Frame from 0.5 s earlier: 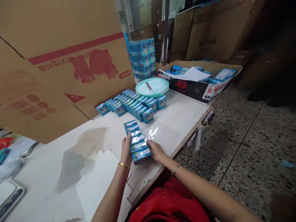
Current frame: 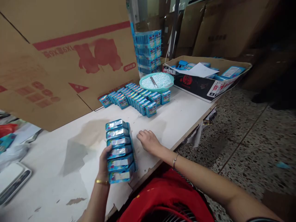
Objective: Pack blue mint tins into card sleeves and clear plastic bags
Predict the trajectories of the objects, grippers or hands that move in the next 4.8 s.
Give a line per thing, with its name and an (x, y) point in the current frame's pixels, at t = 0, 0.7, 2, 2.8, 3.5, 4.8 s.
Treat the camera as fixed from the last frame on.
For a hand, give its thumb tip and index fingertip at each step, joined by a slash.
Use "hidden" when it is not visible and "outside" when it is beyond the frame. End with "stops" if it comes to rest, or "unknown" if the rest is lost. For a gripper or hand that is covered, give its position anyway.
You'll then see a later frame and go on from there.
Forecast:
card tray of six blue mint tins: (136, 150) (128, 185) (131, 168) (131, 167) (131, 167) (124, 184)
clear plastic bag: (147, 139) (149, 140) (145, 131) (140, 133) (134, 134) (123, 186)
right hand: (142, 139)/(139, 141) (142, 147)/(140, 150) (140, 137)/(136, 138) (145, 138)/(144, 141) (142, 142)/(141, 145) (151, 197)/(154, 203)

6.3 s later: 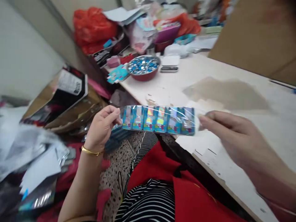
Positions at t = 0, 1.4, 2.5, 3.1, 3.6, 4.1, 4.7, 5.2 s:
card tray of six blue mint tins: (158, 120) (94, 141) hidden hidden hidden hidden hidden hidden
clear plastic bag: (158, 118) (94, 141) hidden hidden hidden hidden hidden hidden
white and blue card sleeve: (227, 148) hidden (200, 114) (209, 113) (210, 116) (207, 120) (208, 126) (208, 126)
left hand: (122, 111)/(118, 116) (117, 157)/(118, 157) (189, 126)/(187, 128) (189, 125)/(196, 122) (177, 119)/(186, 123) (178, 127)/(178, 130) (191, 136)/(184, 137) (192, 138)/(189, 140)
right hand: (182, 117)/(185, 127) (102, 159)/(103, 159) (209, 141)/(213, 137) (198, 127)/(194, 129) (200, 145)/(216, 133) (208, 147)/(202, 148) (209, 153)/(202, 147) (201, 157)/(201, 144)

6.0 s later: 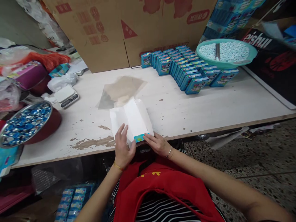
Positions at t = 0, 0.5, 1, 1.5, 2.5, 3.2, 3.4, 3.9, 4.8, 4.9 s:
white and blue card sleeve: (135, 120) (134, 119) (135, 117) (133, 118) (154, 130) (159, 121) (163, 116) (164, 117) stops
left hand: (134, 140)/(130, 126) (141, 140)/(142, 140) (141, 142)/(142, 142) (151, 143)/(151, 143) (147, 117)/(148, 118) (158, 133)/(161, 123) (158, 124)/(157, 126) (156, 127)/(156, 124) (158, 124)/(159, 123) (158, 123)/(159, 124)
right hand: (149, 141)/(142, 138) (146, 138)/(146, 141) (146, 139)/(150, 123) (155, 128)/(150, 114) (167, 120)/(163, 120) (170, 111)/(164, 111) (169, 110)/(165, 102) (173, 124)/(169, 123) (170, 125)/(170, 121) (170, 125)/(170, 121)

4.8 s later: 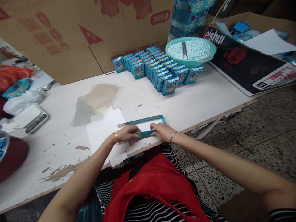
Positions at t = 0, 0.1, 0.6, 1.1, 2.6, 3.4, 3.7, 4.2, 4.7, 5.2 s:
white and blue card sleeve: (144, 127) (145, 127) (152, 125) (149, 126) (146, 119) (141, 117) (155, 118) (166, 114) (163, 116) (159, 118)
bunch of three blue mint tins: (168, 84) (168, 84) (168, 84) (168, 84) (168, 84) (168, 84) (168, 84) (166, 78) (177, 86) (173, 94)
left hand: (139, 136)/(140, 134) (138, 136)/(140, 135) (151, 133)/(156, 130) (148, 147)/(147, 150) (151, 138)/(150, 131) (154, 134)/(152, 137) (174, 85)/(167, 69) (171, 83)/(167, 67) (179, 87)/(177, 61) (186, 80)/(185, 66)
right hand: (152, 133)/(151, 129) (152, 134)/(151, 129) (163, 132)/(155, 126) (160, 141)/(157, 141) (156, 137)/(154, 136) (156, 124)/(154, 113) (174, 122)/(173, 106) (185, 114)/(184, 103) (184, 112)/(183, 100) (192, 96)/(192, 89)

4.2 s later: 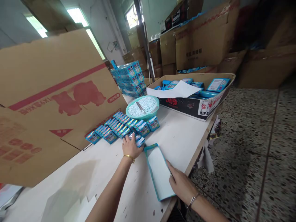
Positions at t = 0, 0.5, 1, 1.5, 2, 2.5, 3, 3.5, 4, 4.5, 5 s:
white and blue card sleeve: (160, 171) (157, 177) (154, 182) stops
bunch of three blue mint tins: (137, 141) (144, 153) (137, 161) stops
bunch of blue mint tins: (142, 128) (142, 128) (142, 128) (143, 127) (144, 127) (145, 127) (146, 130) (116, 176) (142, 190) (147, 189) (145, 192)
blue mint tin: (154, 123) (154, 123) (154, 123) (155, 126) (147, 129) (146, 130) (148, 133) (117, 190) (145, 200) (150, 201) (149, 205)
left hand: (143, 145)/(133, 133) (143, 160)/(133, 135) (148, 144)/(144, 130) (142, 130)/(140, 122) (145, 132)/(141, 122) (146, 135)/(143, 120) (147, 138)/(144, 120) (120, 196)/(99, 155) (143, 208)/(134, 174) (146, 210)/(148, 172) (159, 211)/(149, 176)
right hand: (171, 176)/(164, 159) (169, 173)/(162, 157) (164, 154)/(162, 143) (155, 128)/(153, 124) (146, 137)/(145, 119) (144, 139)/(144, 120) (160, 145)/(163, 135) (154, 157)/(154, 148) (151, 181)/(152, 159) (155, 182)/(151, 163) (157, 189)/(156, 169)

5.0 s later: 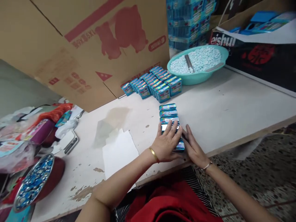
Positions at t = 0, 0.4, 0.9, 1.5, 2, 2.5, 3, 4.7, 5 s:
bunch of blue mint tins: (175, 137) (169, 138) stops
blue mint tin: (178, 146) (169, 146) stops
clear plastic bag: hidden (110, 126) (111, 127) (127, 149) (132, 150) (128, 156) hidden (228, 127) (222, 132)
left hand: (182, 153)/(181, 127) (111, 135)/(108, 136) (107, 136)/(107, 140) (132, 147)/(133, 155) (137, 154)/(139, 156) (133, 159)/(135, 156) (80, 157)/(113, 142) (239, 146)/(250, 136) (232, 167)/(241, 171)
right hand: (183, 140)/(187, 126) (216, 145)/(216, 138) (161, 176)/(158, 166) (129, 155)/(133, 157) (139, 152)/(140, 154) (132, 158)/(141, 163) unknown

